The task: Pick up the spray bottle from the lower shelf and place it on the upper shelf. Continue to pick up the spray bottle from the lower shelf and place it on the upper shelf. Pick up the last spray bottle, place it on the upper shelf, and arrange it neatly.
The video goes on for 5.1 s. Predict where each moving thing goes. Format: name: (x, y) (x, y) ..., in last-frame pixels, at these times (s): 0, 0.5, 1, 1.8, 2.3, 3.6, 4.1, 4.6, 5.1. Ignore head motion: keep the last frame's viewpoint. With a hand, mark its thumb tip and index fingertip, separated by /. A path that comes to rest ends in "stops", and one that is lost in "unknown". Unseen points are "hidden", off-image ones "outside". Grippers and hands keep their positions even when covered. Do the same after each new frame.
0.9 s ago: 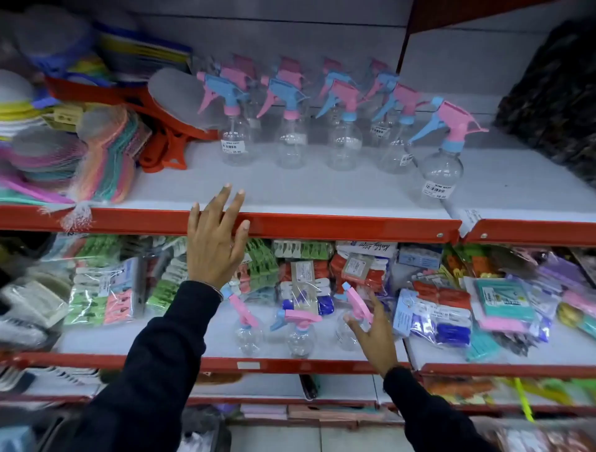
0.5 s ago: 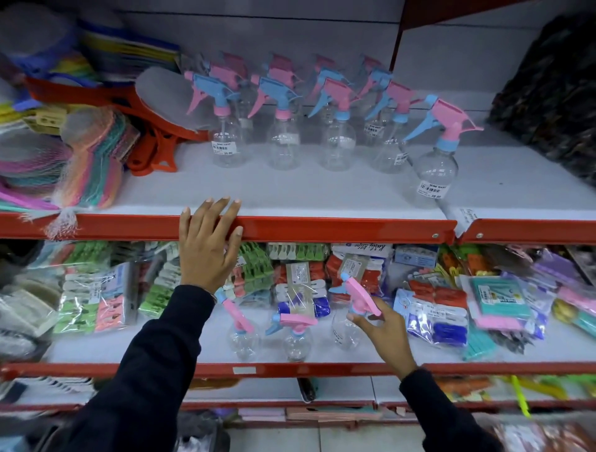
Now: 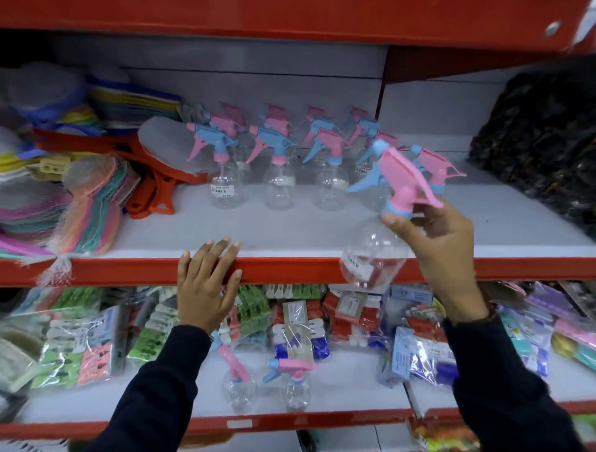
clear spray bottle with pink head and blue trigger: (385, 226) (342, 196) (339, 200) (333, 199) stops
clear spray bottle with pink head and blue trigger: (296, 386) (296, 386) (296, 386) (291, 386) (295, 354) (270, 197) (253, 193) stops
clear spray bottle with pink head and blue trigger: (239, 382) (239, 382) (239, 382) (239, 382) (239, 382) (239, 382) (239, 382) (239, 380) (216, 263)
left hand: (237, 263)/(233, 241) (237, 262)/(234, 239) (237, 262)/(234, 239) (199, 265)/(194, 238) (199, 264)/(194, 237) (198, 264)/(194, 237) (158, 266)/(150, 237) (159, 267)/(152, 238) (157, 266)/(154, 239)
right hand: (385, 217)/(395, 195) (336, 185)/(348, 180) (341, 186)/(347, 180) (288, 391)/(300, 345) (295, 353)/(301, 333) (271, 184)/(282, 176) (234, 314)/(243, 301) (223, 382)/(230, 371) (187, 263)/(211, 233)

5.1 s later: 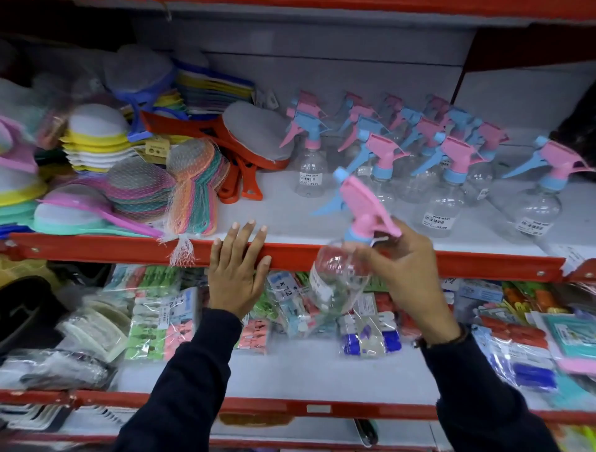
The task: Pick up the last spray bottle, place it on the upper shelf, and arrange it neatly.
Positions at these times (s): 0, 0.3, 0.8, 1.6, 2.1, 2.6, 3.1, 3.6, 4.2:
clear spray bottle with pink head and blue trigger: (379, 177) (379, 177) (379, 177) (379, 177) (379, 177) (363, 189) (376, 191) stops
clear spray bottle with pink head and blue trigger: (348, 250) (326, 172) (308, 185) (308, 186) (308, 188) (293, 189) stops
left hand: (265, 251)/(260, 224) (265, 250)/(259, 224) (265, 251)/(261, 225) (290, 214)/(282, 183) (316, 204)/(305, 179) (359, 222)/(343, 187) (448, 220)/(430, 185) (460, 221)/(435, 187) (534, 228)/(504, 193)
right hand: (343, 249)/(356, 220) (317, 161)/(333, 155) (300, 170)/(319, 170) (334, 188)/(327, 215) (387, 186)/(372, 181) (402, 185)/(379, 201) (505, 194)/(480, 186) (530, 190)/(500, 189) outside/(548, 200)

